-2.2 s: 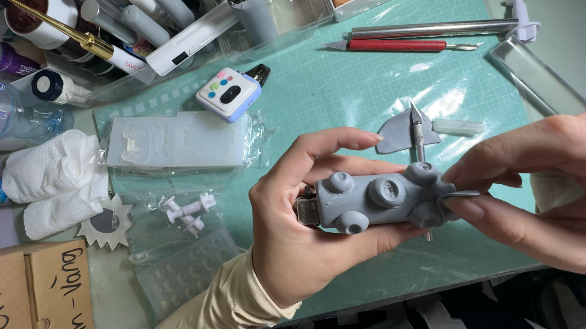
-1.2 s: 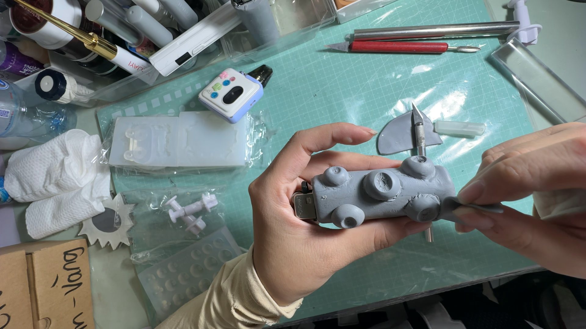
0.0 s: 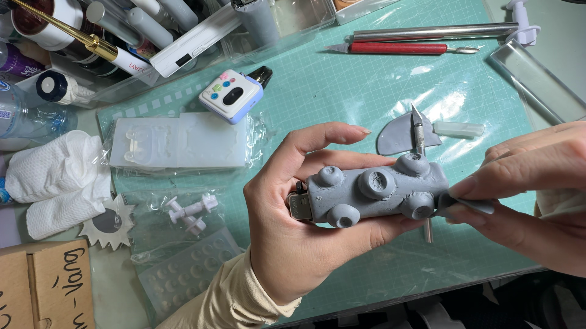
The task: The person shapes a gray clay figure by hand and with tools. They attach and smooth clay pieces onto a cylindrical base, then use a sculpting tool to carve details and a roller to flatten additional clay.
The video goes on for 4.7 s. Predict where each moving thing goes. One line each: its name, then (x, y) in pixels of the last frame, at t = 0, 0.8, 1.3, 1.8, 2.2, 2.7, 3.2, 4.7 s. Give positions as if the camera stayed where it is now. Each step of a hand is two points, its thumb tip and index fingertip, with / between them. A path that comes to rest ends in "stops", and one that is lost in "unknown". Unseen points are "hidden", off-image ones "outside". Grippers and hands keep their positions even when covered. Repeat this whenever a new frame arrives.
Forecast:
gray clay-covered lighter: (368, 193) (373, 198) (374, 201) (376, 201) (369, 195) (376, 200) (379, 203) (380, 208)
thin gray clay flap: (461, 204) (461, 200) (461, 201) (460, 201) (459, 200) (460, 196) (456, 198) (445, 186)
left hand: (407, 224)/(358, 131) (412, 228)/(365, 135) (414, 226)/(368, 140) (407, 232)/(365, 143) (406, 228)/(358, 136) (411, 234)/(365, 141) (410, 231)/(368, 144) (414, 220)/(367, 155)
right hand: (462, 212)/(456, 204) (456, 206)/(453, 193) (457, 205)/(452, 194) (462, 201)/(452, 160) (468, 213)/(447, 179) (461, 199)/(460, 184) (451, 200)/(460, 173) (443, 192)/(458, 110)

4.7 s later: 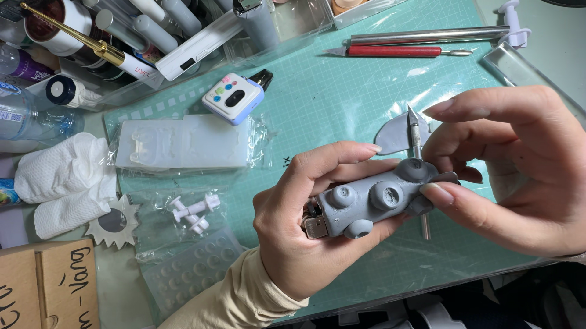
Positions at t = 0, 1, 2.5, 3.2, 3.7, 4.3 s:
gray clay-covered lighter: (374, 201) (378, 182) (419, 181) (390, 182) (370, 178) (326, 160)
thin gray clay flap: (438, 181) (444, 150) (484, 139) (447, 146) (415, 151) (369, 135)
silver craft knife: (417, 151) (417, 151) (417, 151) (417, 151) (417, 151) (427, 206)
left hand: (408, 213)/(360, 149) (414, 208)/(356, 112) (273, 190)/(398, 122) (274, 162)/(392, 145) (299, 125)/(393, 136) (350, 169)/(353, 115)
right hand: (436, 187)/(448, 107) (455, 157)/(523, 95) (492, 167)/outside (452, 156)/(472, 54) (419, 186)/(421, 35) (453, 164)/(403, 166)

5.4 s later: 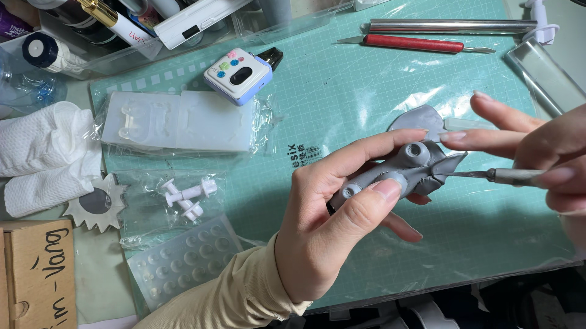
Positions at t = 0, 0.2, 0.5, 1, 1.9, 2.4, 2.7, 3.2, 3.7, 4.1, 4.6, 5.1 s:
gray clay-covered lighter: (389, 175) (390, 176) (390, 174) (391, 173) (393, 174) (394, 175) (394, 176) (382, 181) (376, 178) (370, 177) (367, 177) (365, 178)
thin gray clay flap: (446, 165) (445, 167) (443, 168) (446, 167) (450, 171) (452, 172) (453, 174) (446, 175) (441, 176) (435, 172) stops
silver craft knife: (522, 176) (526, 179) (519, 182) (516, 184) (512, 191) (506, 194) (504, 196) (486, 208) (482, 216) (486, 218) (480, 224) (477, 226)
left hand: (386, 185)/(422, 137) (388, 185)/(423, 137) (385, 184)/(420, 140) (388, 184)/(418, 144) (381, 187)/(419, 148) (385, 193)/(422, 149) (391, 193)/(422, 150) (435, 204)/(421, 150) (414, 187)/(416, 147) (405, 183)/(408, 144) (397, 175)/(412, 143) (395, 170)/(415, 144)
right hand: (521, 172)/(526, 199) (528, 176)/(527, 201) (510, 179)/(505, 201) (515, 180)/(504, 188) (520, 190)/(503, 211) (519, 189)/(531, 217) (513, 186)/(541, 214) (498, 226)/(487, 230) (493, 248)/(487, 238) (495, 252)/(481, 240) (495, 261)/(487, 242) (499, 235)/(490, 234)

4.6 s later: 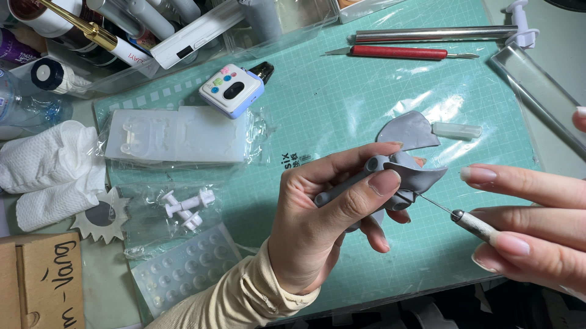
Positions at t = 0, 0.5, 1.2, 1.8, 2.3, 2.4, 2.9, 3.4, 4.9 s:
gray clay-covered lighter: (355, 185) (354, 186) (359, 204) (362, 199) (362, 199) (361, 199) (360, 198) (358, 197) (380, 197)
thin gray clay flap: (418, 177) (417, 177) (408, 174) (399, 166) (397, 166) (395, 166) (393, 164) (393, 164) (432, 177)
silver craft knife: (476, 227) (476, 229) (466, 230) (451, 223) (441, 223) (438, 223) (433, 223) (430, 222) (551, 150)
left hand: (382, 183)/(399, 151) (380, 178)/(401, 152) (368, 174)/(396, 150) (358, 166)/(386, 144) (357, 166)/(384, 141) (355, 165)/(384, 140) (353, 163)/(384, 140) (352, 163)/(384, 140) (425, 228)/(416, 159)
right hand: (491, 263)/(480, 245) (497, 237)/(489, 237) (482, 256)/(468, 239) (461, 250)/(451, 233) (447, 248)/(449, 236) (444, 247)/(448, 235) (450, 248)/(439, 234) (474, 271)/(445, 222) (447, 193)/(474, 172)

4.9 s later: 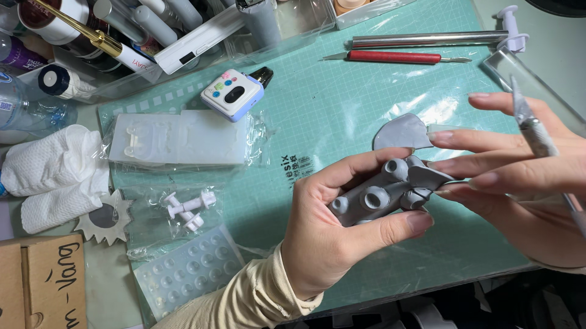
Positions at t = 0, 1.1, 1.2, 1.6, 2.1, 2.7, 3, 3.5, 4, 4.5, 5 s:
gray clay-covered lighter: (377, 196) (385, 196) (386, 196) (391, 199) (385, 198) (383, 195) (390, 202) (386, 199) (363, 172) (370, 189) (374, 200)
thin gray clay flap: (428, 176) (443, 188) (444, 188) (448, 192) (447, 189) (442, 183) (444, 195) (465, 193) (454, 170) (421, 159) (395, 151)
silver craft knife: (544, 149) (531, 114) (529, 114) (530, 110) (531, 108) (552, 97) (551, 135) (557, 98) (554, 84) (553, 153) (552, 211)
left hand: (421, 226)/(412, 158) (421, 230)/(424, 164) (424, 230)/(426, 166) (428, 234)/(431, 169) (426, 231)/(426, 166) (421, 229)/(415, 159) (430, 240)/(426, 166) (425, 238)/(423, 167) (395, 205)/(389, 125) (253, 150)/(399, 147) (271, 138)/(415, 164)
right hand: (444, 193)/(469, 171) (487, 185)/(513, 158) (486, 186)/(510, 153) (494, 183)/(506, 135) (491, 185)/(509, 125) (485, 199)/(493, 137) (463, 204)/(493, 161) (493, 186)/(518, 130) (498, 162)/(526, 119) (477, 159)/(466, 123) (463, 223)/(485, 216)

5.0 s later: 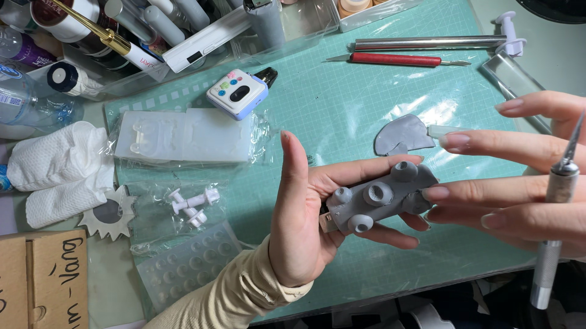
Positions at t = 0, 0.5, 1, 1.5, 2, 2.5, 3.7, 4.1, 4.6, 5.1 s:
gray clay-covered lighter: (377, 197) (377, 196) (374, 200) (379, 210) (433, 228) (363, 195) outside (349, 163) (337, 155) (327, 144)
silver craft knife: (556, 210) (530, 209) (515, 216) (548, 234) outside outside (495, 139) (465, 119) (439, 124) (478, 103)
left hand: (276, 135)/(418, 162) (284, 134)/(417, 164) (287, 138)/(414, 167) (288, 128)/(407, 159) (373, 240)/(379, 124) (365, 262)/(365, 109) outside (308, 147)/(380, 131) (284, 143)/(363, 113) (263, 134)/(351, 103)
right hand: (466, 223)/(488, 215) (448, 218)/(487, 223) (447, 213)/(471, 196) (448, 247)/(497, 185) (481, 231)/(544, 198) (521, 168)/(583, 129) (448, 134)/(447, 107) (476, 117)/(482, 102) (439, 148)/(421, 128) (425, 190)/(414, 177)

